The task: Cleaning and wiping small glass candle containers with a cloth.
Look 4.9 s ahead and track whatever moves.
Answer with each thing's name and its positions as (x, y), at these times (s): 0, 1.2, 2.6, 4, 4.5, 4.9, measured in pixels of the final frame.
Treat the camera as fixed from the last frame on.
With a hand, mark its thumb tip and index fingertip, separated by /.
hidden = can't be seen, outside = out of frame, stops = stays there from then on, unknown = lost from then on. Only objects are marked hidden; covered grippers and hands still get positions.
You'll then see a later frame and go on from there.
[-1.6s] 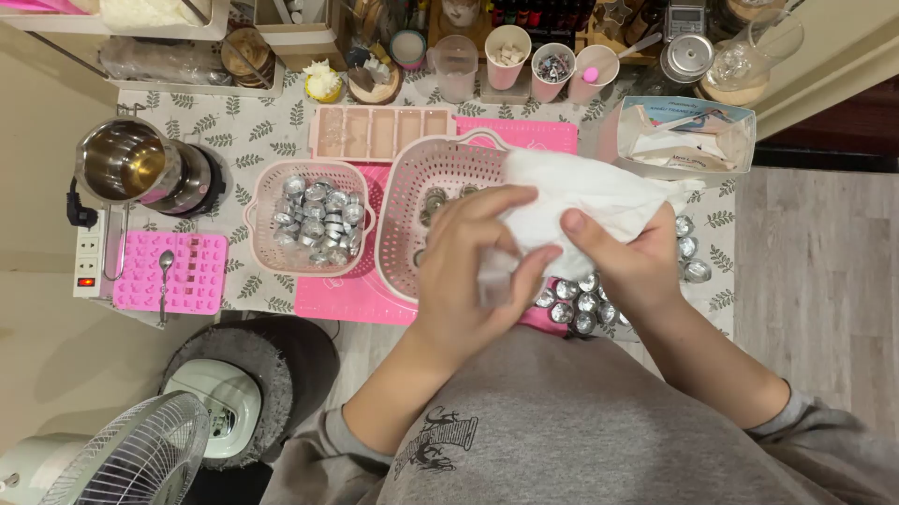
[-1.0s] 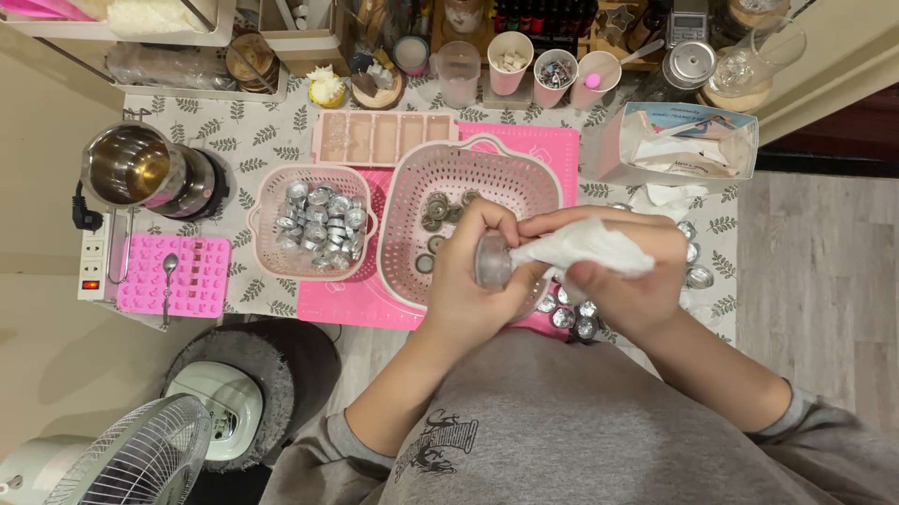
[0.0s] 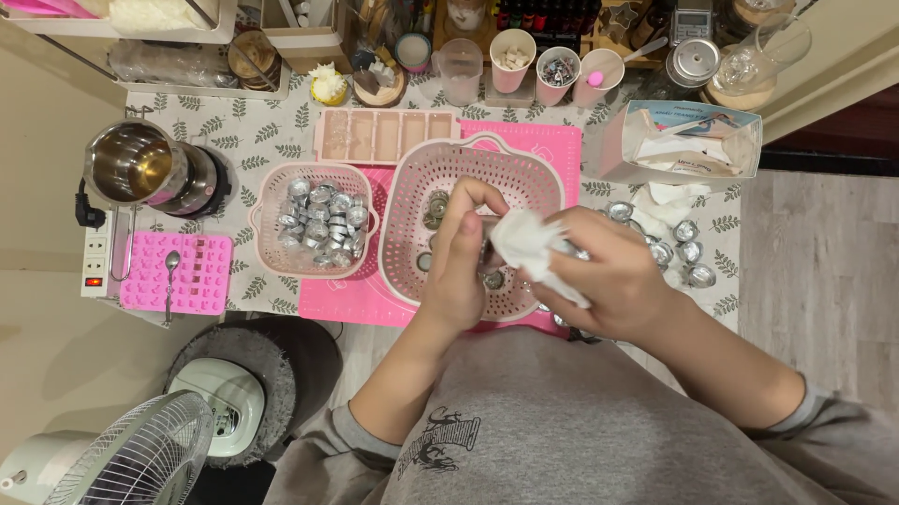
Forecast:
small clear glass candle cup: (492, 245) hidden hidden (535, 236) stops
white wiping cloth: (534, 248) (516, 243) (560, 277) (591, 239) (582, 270) (571, 255)
left hand: (467, 213)/(499, 218) (486, 200)/(497, 211) (532, 236)/(541, 239) (507, 221)/(507, 189) (541, 241)/(541, 243) (561, 254)/(557, 225)
right hand: (525, 282)/(531, 254) (518, 250)/(538, 284) (589, 267)/(572, 315) (552, 255)/(557, 268) (558, 290)/(568, 318) (576, 245)/(650, 303)

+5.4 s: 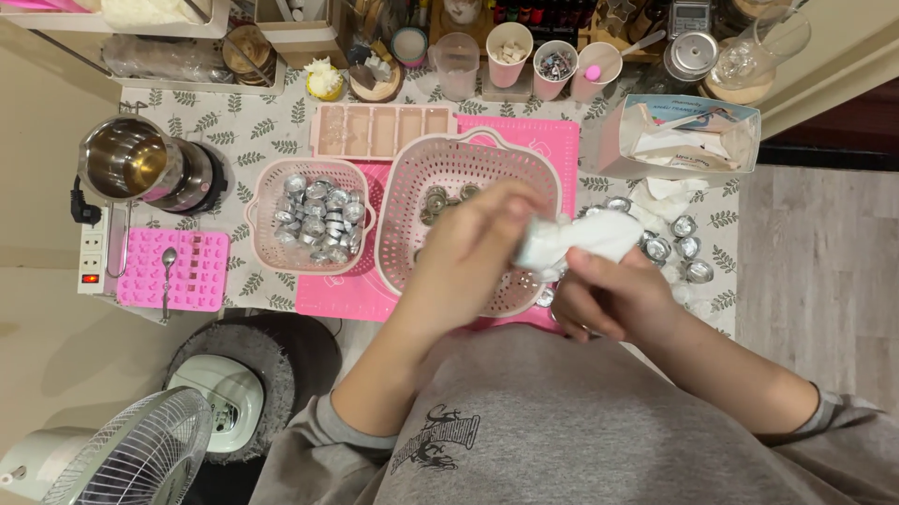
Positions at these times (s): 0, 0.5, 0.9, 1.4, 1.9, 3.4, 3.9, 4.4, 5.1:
small clear glass candle cup: (532, 244) (541, 263) (517, 251) (486, 236) (495, 252) (503, 249) (509, 234) (508, 230) (499, 231)
white wiping cloth: (584, 238) (578, 254) (538, 268) (611, 219) (614, 227) (595, 263) (549, 238) (529, 294) (530, 256)
left hand: (523, 203)/(542, 212) (534, 245)/(539, 238) (531, 257)/(534, 228) (457, 230)/(488, 206) (454, 222)/(510, 223) (466, 213)/(521, 218) (485, 197)/(524, 218) (484, 196)/(513, 216) (477, 188)/(509, 216)
right hand: (581, 249)/(561, 282) (568, 260)/(575, 302) (554, 249)/(628, 298) (643, 214)/(612, 252) (636, 227)/(605, 200) (609, 241)/(604, 219) (565, 261)/(529, 233) (548, 280)/(507, 239) (556, 261)/(516, 231)

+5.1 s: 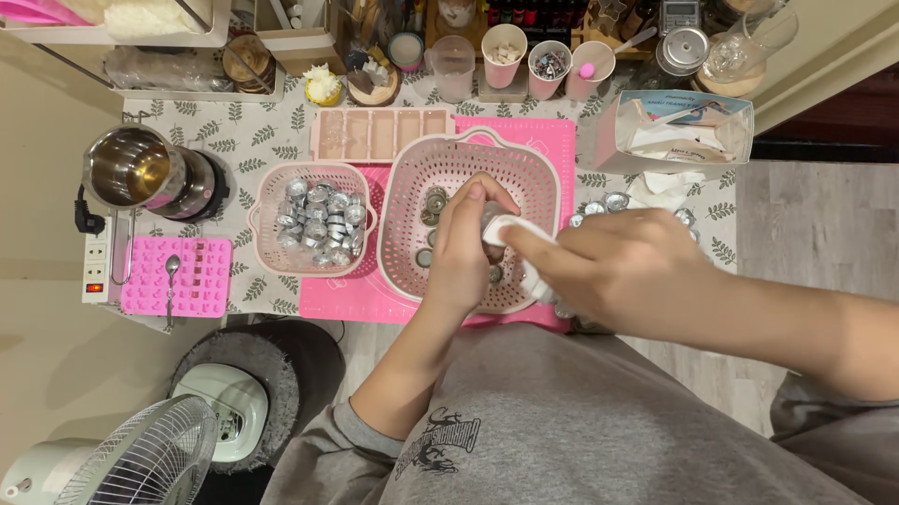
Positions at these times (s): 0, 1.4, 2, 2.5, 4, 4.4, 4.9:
small clear glass candle cup: (494, 229) (512, 240) (507, 230) (520, 250) (498, 257) (483, 273) (460, 249)
white wiping cloth: (525, 254) (537, 313) (532, 281) (553, 321) (577, 277) (583, 220) (586, 232)
left hand: (471, 186)/(504, 214) (495, 210)/(512, 218) (488, 194)/(516, 215) (510, 227)/(517, 229) (462, 251)/(517, 227) (434, 238)/(492, 228) (423, 216)/(471, 214)
right hand: (551, 258)/(510, 229) (533, 273)/(504, 261) (545, 268)/(516, 236) (547, 287)/(516, 278) (597, 244)/(584, 205) (604, 202)/(653, 175) (605, 220)/(649, 151)

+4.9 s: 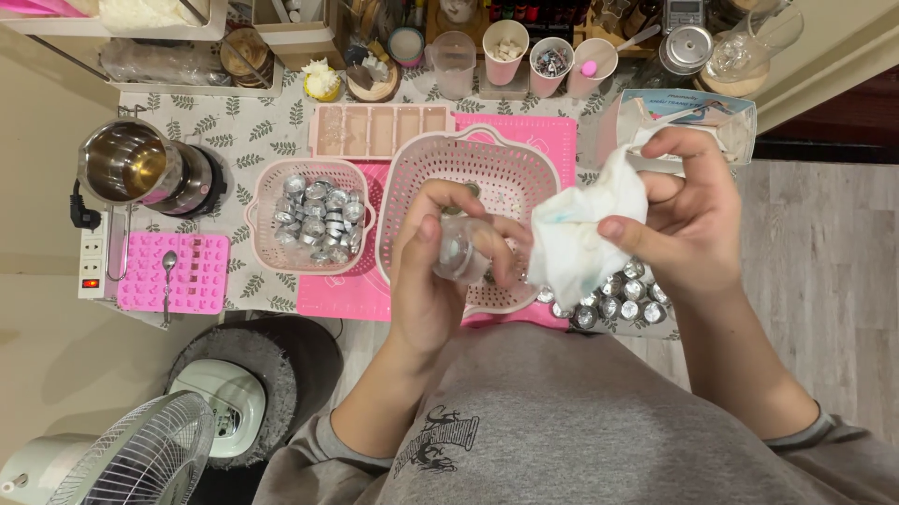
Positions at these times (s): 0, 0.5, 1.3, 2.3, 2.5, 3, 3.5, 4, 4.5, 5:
small clear glass candle cup: (461, 248) (494, 246) (507, 241) (558, 209) (572, 192) (564, 192) hidden hidden hidden hidden
white wiping cloth: (587, 233) (557, 268) (552, 189) (547, 219) (539, 207) (546, 208) (546, 204) (551, 187) (545, 188) (530, 190)
left hand: (424, 215)/(472, 213) (479, 213)/(507, 208) (482, 204)/(518, 204) (462, 188)/(476, 170) (475, 212)/(511, 196) (503, 207)/(511, 205) (522, 210)/(516, 192) (526, 187)/(529, 148) (534, 192)/(534, 153) (515, 194)/(508, 157)
right hand: (607, 221)/(651, 152) (619, 221)/(629, 115) (567, 198)/(563, 184) (551, 213)/(540, 190) (562, 198)/(552, 191) (568, 191)/(572, 192) (553, 196)/(569, 196) (560, 175)/(572, 174) (555, 182)/(565, 180) (535, 188)/(546, 189)

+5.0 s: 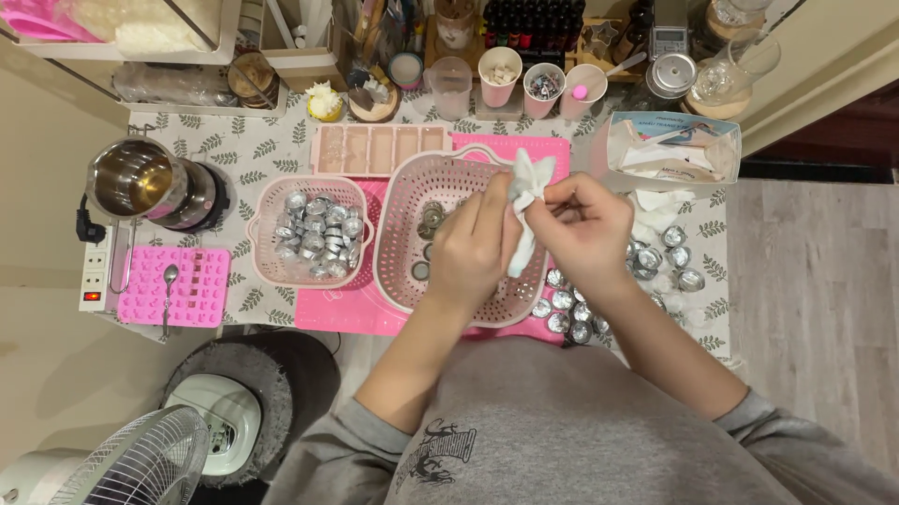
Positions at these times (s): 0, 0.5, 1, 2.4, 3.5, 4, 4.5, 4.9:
left hand: (511, 205)/(504, 170) (509, 201)/(505, 165) (511, 201)/(501, 167) (507, 222)/(490, 217) (507, 216)/(485, 219) (507, 217)/(485, 219) (518, 224)/(497, 223) (522, 217)/(501, 219)
right hand: (531, 201)/(541, 201) (527, 197)/(536, 199) (528, 200)/(535, 202) (525, 219)/(539, 217) (520, 214)/(532, 217) (522, 216)/(531, 220) (531, 226)/(541, 229) (539, 218)/(546, 218)

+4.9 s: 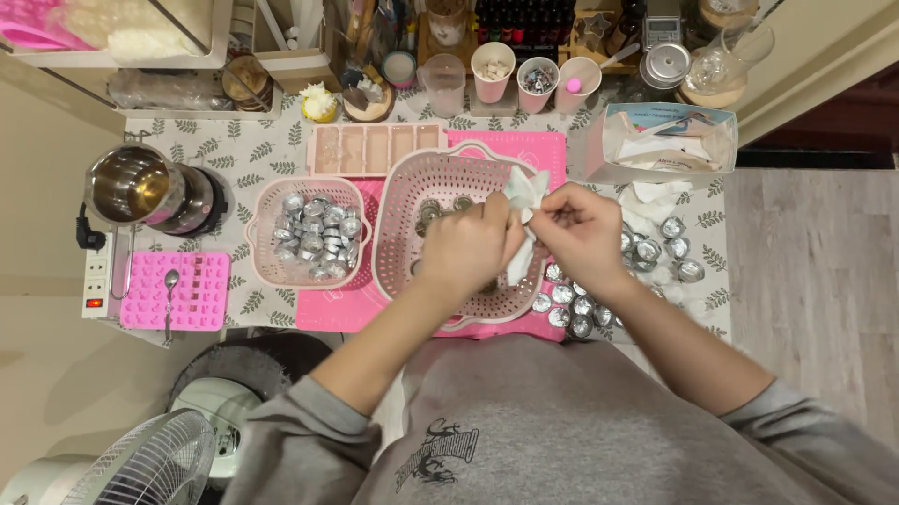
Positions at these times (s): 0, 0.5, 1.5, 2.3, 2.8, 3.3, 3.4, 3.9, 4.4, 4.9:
small clear glass candle cup: hidden hidden hidden (537, 231) (565, 224) hidden hidden hidden (545, 226) hidden
white wiping cloth: (524, 212) (529, 211) (519, 192) (528, 257) (536, 240) (537, 223) (535, 228) (538, 242) (537, 229) (530, 239)
left hand: (515, 214)/(495, 217) (523, 221)/(501, 214) (503, 206)/(506, 208) (543, 272)/(520, 196) (475, 235)/(490, 238) (533, 253)/(530, 232) (529, 254)/(526, 238) (508, 250)/(504, 238) (512, 258)/(481, 192) (522, 273)/(526, 213)
right hand: (533, 215)/(540, 215) (537, 217)/(546, 218) (543, 187)/(559, 193) (542, 226)/(550, 227) (567, 214)/(572, 214) (550, 216)/(562, 211) (553, 219)/(561, 215) (561, 233)/(568, 225) (558, 223)/(576, 219) (538, 233)/(555, 230)

